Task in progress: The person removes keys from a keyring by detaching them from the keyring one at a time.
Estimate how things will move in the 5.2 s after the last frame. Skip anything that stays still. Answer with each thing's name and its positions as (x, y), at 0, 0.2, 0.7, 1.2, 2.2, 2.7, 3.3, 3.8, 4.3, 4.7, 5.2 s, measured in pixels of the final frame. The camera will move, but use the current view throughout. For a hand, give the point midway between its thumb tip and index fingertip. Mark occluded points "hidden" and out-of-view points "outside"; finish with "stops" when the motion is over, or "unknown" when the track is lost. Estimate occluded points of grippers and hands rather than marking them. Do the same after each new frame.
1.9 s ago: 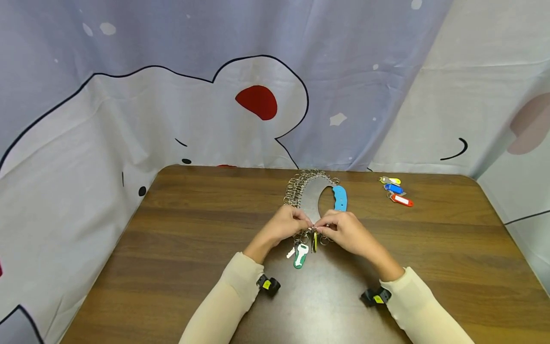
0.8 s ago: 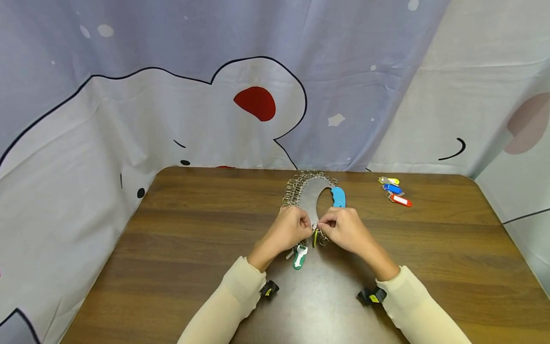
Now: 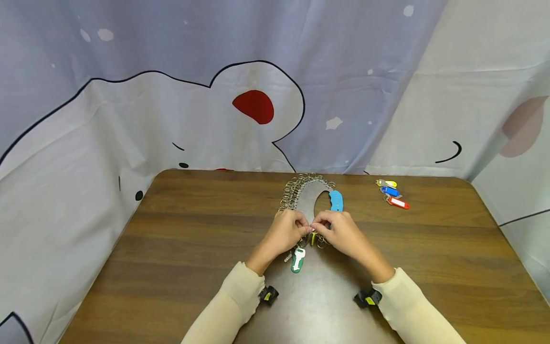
key with yellow tag: (313, 238) (313, 236) (313, 236) (314, 234) (320, 220) (332, 205) (364, 186) (403, 184) (415, 202) (415, 209) (401, 212)
left hand: (307, 229) (305, 230) (306, 227) (305, 229) (303, 240) (309, 245) (312, 230) (298, 214) (280, 214) (272, 215) (275, 224)
right hand: (308, 225) (309, 222) (308, 223) (308, 221) (318, 212) (333, 195) (363, 174) (402, 175) (415, 193) (408, 200) (387, 204)

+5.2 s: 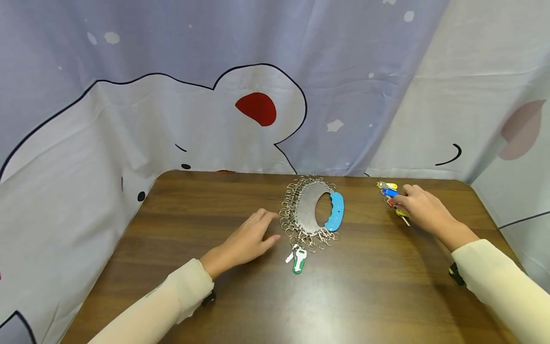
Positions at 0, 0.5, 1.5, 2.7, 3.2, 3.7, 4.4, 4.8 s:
key with green tag: (299, 261) (299, 261) (300, 261) (324, 262) (318, 253) (317, 243) (311, 243) (316, 241)
left hand: (277, 225) (288, 237) (285, 245) (290, 240) (305, 243) (308, 238) (305, 235) (303, 231)
right hand: (388, 205) (377, 205) (301, 242) (310, 240) (310, 233) (309, 226) stops

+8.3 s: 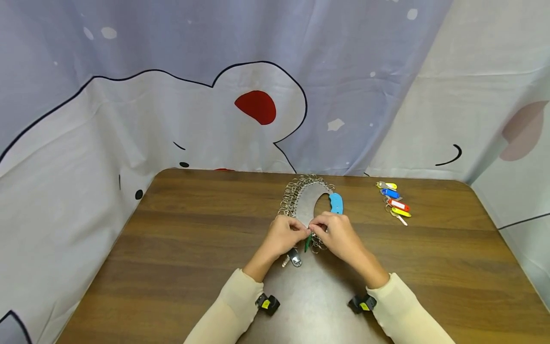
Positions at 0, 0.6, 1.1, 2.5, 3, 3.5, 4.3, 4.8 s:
key with green tag: (308, 244) (309, 244) (313, 237) (377, 202) (412, 206) (429, 220) hidden hidden
left hand: (306, 232) (305, 234) (303, 237) (299, 239) (286, 224) (267, 230) (268, 234) (281, 241)
right hand: (306, 225) (307, 226) (311, 222) (377, 190) (410, 195) (424, 210) (387, 217) (378, 215)

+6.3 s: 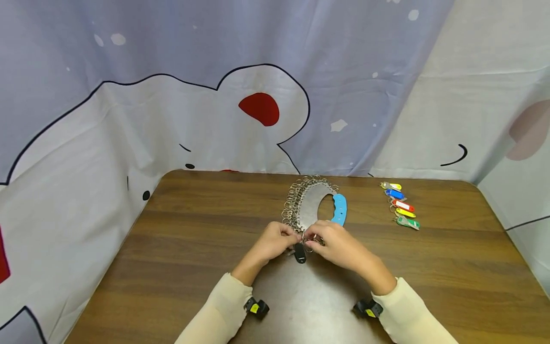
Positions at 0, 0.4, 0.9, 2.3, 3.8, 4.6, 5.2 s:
key with black tag: (300, 253) (309, 254) (309, 251) (306, 245) (313, 244) stops
left hand: (296, 238) (300, 233) (300, 231) (299, 231) (297, 226) (298, 233) (298, 234)

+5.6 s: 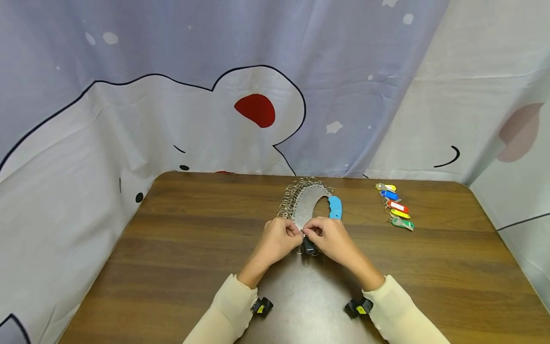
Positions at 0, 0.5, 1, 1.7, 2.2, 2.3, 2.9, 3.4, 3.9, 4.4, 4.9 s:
key with black tag: (309, 247) (311, 247) (311, 247) (310, 248) (321, 232) (323, 229) (337, 215) (356, 204) (390, 210) (422, 228) (409, 236)
left hand: (294, 236) (298, 237) (298, 236) (299, 238) (296, 242) (296, 244) (296, 252) (294, 241) (286, 228) (276, 228) (275, 228)
right hand: (300, 230) (302, 230) (302, 230) (300, 231) (312, 218) unknown

